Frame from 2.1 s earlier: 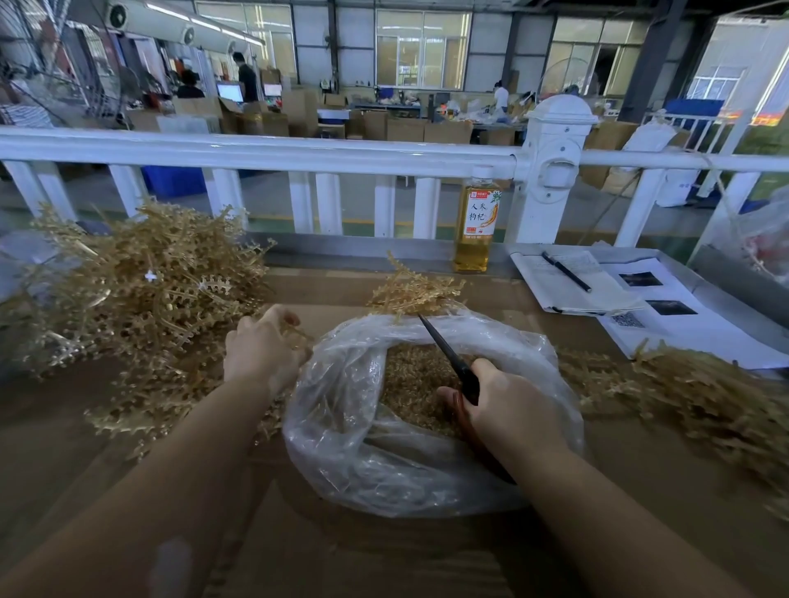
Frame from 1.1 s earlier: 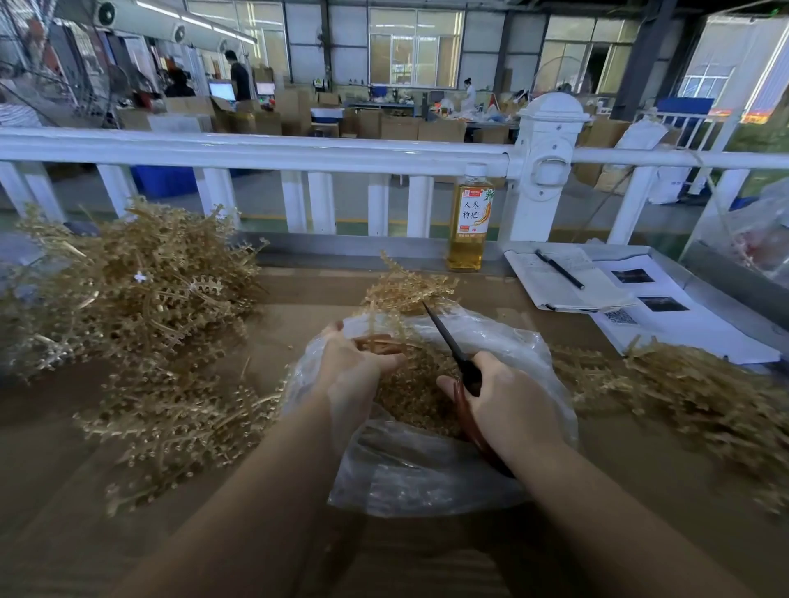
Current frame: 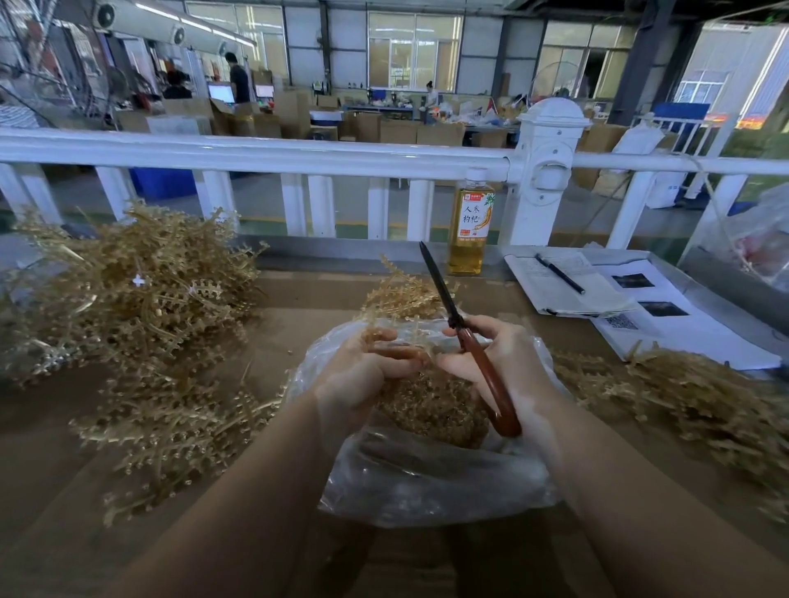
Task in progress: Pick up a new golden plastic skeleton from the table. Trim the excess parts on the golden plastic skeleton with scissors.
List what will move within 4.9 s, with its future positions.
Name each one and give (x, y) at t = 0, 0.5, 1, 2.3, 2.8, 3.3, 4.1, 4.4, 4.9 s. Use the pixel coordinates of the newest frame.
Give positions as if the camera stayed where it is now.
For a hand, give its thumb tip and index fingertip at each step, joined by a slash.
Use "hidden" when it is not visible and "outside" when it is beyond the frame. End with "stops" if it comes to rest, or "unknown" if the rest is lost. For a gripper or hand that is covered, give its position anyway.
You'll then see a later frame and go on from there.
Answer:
red-handled scissors: (462, 330) (486, 323) (457, 366) (449, 389) stops
golden plastic skeleton sprig: (413, 339) (426, 341) (360, 338) (359, 336) (363, 337) (366, 345) (373, 341) stops
left hand: (419, 372)/(405, 337) (453, 373)/(427, 359) (397, 348)/(358, 343) (389, 342)/(359, 346) (395, 351)/(381, 345) (401, 355)/(399, 352) (405, 362)/(402, 358) stops
right hand: (434, 357)/(439, 327) (444, 340)/(464, 312) (419, 368)/(442, 371) (411, 393)/(441, 401) (413, 395)/(444, 411) (411, 397)/(440, 398) (418, 397)/(445, 398) (419, 398)/(445, 400) (414, 397)/(443, 406)

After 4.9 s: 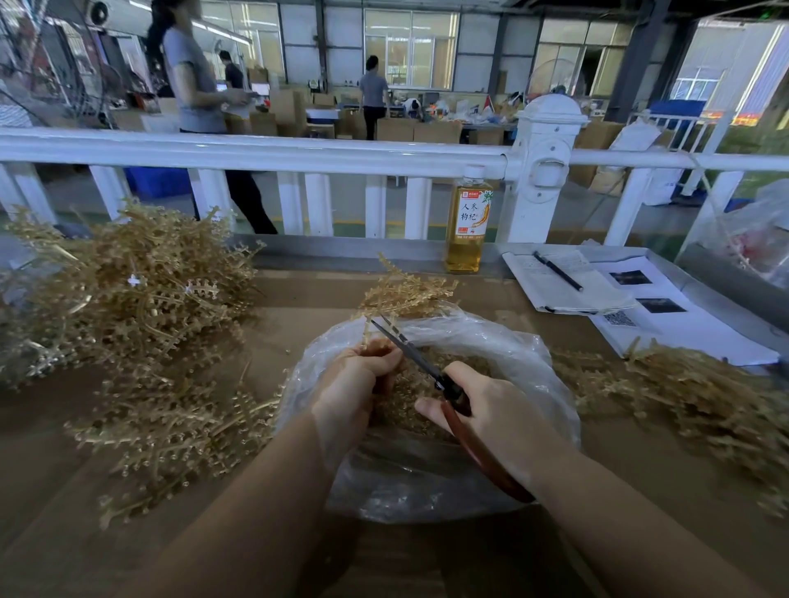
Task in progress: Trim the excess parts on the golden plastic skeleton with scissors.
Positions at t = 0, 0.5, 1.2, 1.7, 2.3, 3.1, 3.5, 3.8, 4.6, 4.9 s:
golden plastic skeleton sprig: (375, 338) (379, 337) (382, 339) (387, 341) stops
left hand: (404, 359)/(402, 351) (408, 358)/(412, 349) (403, 366)/(408, 356) (407, 367)/(410, 359) (409, 369)/(409, 363) (410, 375)/(416, 363) (413, 372)/(417, 362) stops
right hand: (413, 395)/(443, 404) (419, 390)/(445, 396) (413, 390)/(445, 399) (417, 393)/(447, 409) (412, 389)/(448, 403) (413, 387)/(451, 402) (411, 385)/(446, 403) (411, 383)/(445, 402) (413, 377)/(437, 390) (411, 377)/(437, 390)

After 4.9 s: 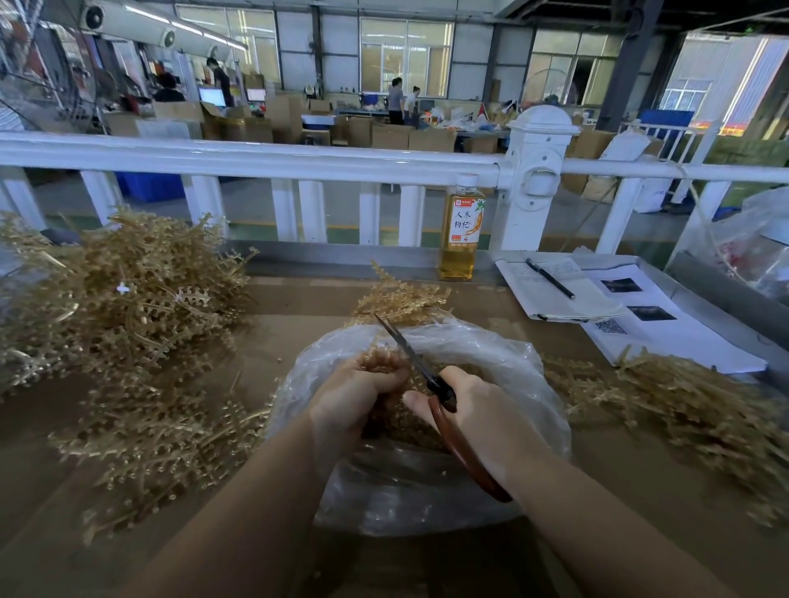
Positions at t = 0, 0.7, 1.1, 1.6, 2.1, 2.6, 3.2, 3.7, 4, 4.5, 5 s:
red-handled scissors: (439, 391) (441, 383) (445, 378) (438, 395) (435, 399) (436, 402) (441, 393) (433, 405) stops
golden plastic skeleton sprig: (381, 355) (370, 346) (359, 343) (355, 341) (360, 346) (361, 346) (367, 351) (364, 361) (366, 361) stops
left hand: (409, 379)/(411, 372) (392, 372)/(401, 357) (385, 365)/(380, 348) (382, 355)/(380, 347) (386, 361)/(387, 349) (390, 362)/(387, 353) (390, 353)/(385, 355) (383, 360)/(382, 357) (384, 366)/(388, 361) (383, 367)/(386, 361) (391, 367)/(389, 368)
right hand: (402, 387)/(429, 400) (407, 382)/(437, 390) (408, 386)/(432, 388) (401, 407)/(428, 404) (397, 405)/(428, 406) (402, 403)/(434, 401) (407, 395)/(433, 397) (398, 413)/(425, 400) (392, 411)/(429, 403) (389, 408)/(421, 399) (393, 404)/(426, 403)

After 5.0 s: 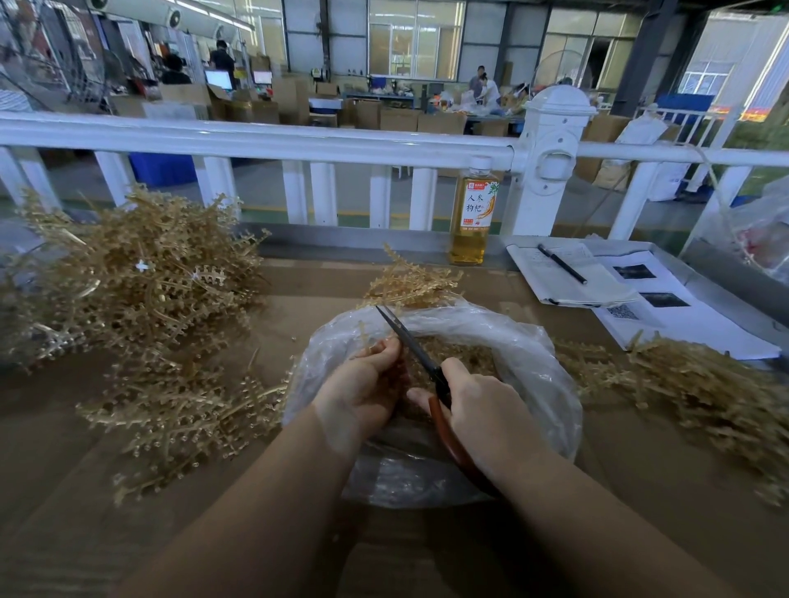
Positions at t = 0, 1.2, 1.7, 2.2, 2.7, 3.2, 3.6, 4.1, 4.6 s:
golden plastic skeleton sprig: (385, 340) (390, 329) (397, 331) (397, 333) (401, 335) (404, 333) (401, 336) stops
left hand: (405, 347)/(402, 347) (394, 348)/(398, 333) (385, 344)/(388, 335) (395, 349)/(393, 327) (398, 351)/(392, 331) (401, 354)/(398, 331) (399, 362)/(398, 339) (394, 357)/(394, 334) (392, 350)/(371, 347)
right hand: (407, 381)/(439, 382) (418, 372)/(444, 383) (410, 386)/(440, 388) (411, 389)/(437, 387) (410, 391)/(439, 393) (412, 388)/(443, 394) (410, 392)/(441, 392) stops

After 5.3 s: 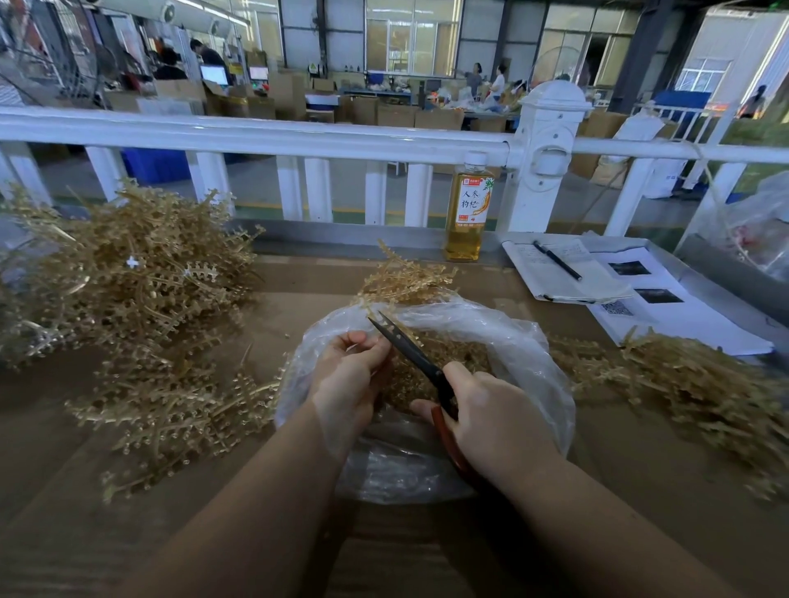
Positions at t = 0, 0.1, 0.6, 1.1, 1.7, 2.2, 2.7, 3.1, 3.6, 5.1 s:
red-handled scissors: (443, 386) (442, 386) (445, 382) (449, 375) (439, 379) (439, 376) (438, 378) (438, 377) (440, 376) (448, 366)
golden plastic skeleton sprig: (388, 335) (388, 336) (387, 327) (395, 341) (399, 338) (399, 338) (402, 339) (404, 340) (410, 341) (396, 342)
left hand: (390, 346)/(369, 339) (391, 347)/(370, 338) (390, 350)/(384, 322) (386, 331)/(392, 328) (387, 338)/(388, 337) (391, 336)/(399, 336) (396, 338)/(402, 334) (397, 338)/(402, 331) (406, 344)/(408, 340) (386, 338)/(387, 336)
right hand: (409, 395)/(437, 379) (409, 392)/(437, 379) (410, 384)/(436, 376) (415, 375)/(438, 370) (406, 385)/(433, 375) (405, 381)/(433, 378) (405, 378)/(438, 380) (403, 377)/(435, 380) (405, 373)/(437, 378) (412, 367)/(437, 373)

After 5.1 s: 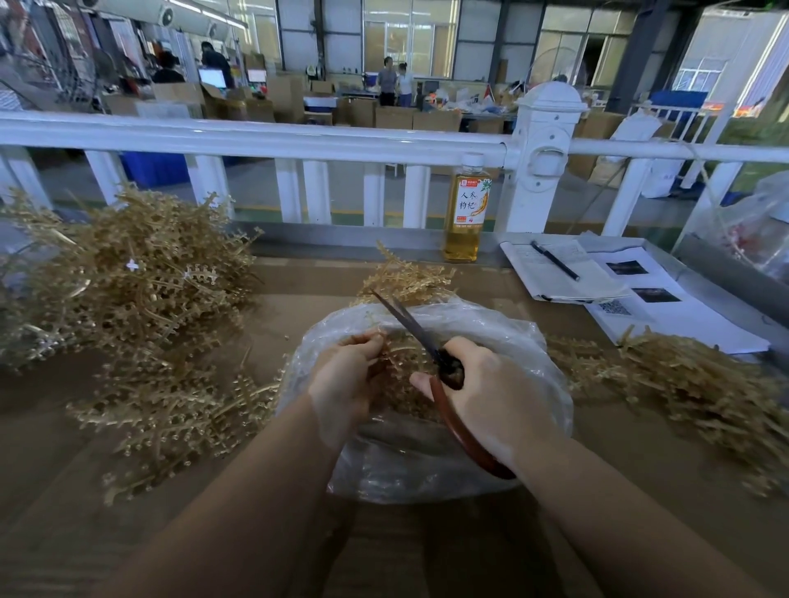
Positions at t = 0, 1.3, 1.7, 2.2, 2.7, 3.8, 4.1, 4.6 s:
red-handled scissors: (446, 366) (485, 321) (453, 325) (453, 331) (452, 360) (444, 372) stops
golden plastic skeleton sprig: (394, 343) (421, 330) (414, 326) (389, 325) (369, 322) (353, 323) stops
left hand: (385, 339)/(386, 337) (400, 318)/(411, 333) (435, 339)/(434, 343) (410, 327)/(414, 329) (402, 333)/(390, 334) (394, 333)/(390, 328) (393, 335)/(394, 333) (399, 338)/(399, 336)
right hand: (410, 367)/(436, 373) (444, 338)/(458, 317) (407, 336)/(427, 324) (418, 340)/(432, 324) (425, 356)/(450, 375) (413, 371)/(435, 376) (408, 380)/(432, 379) (408, 377)/(436, 382)

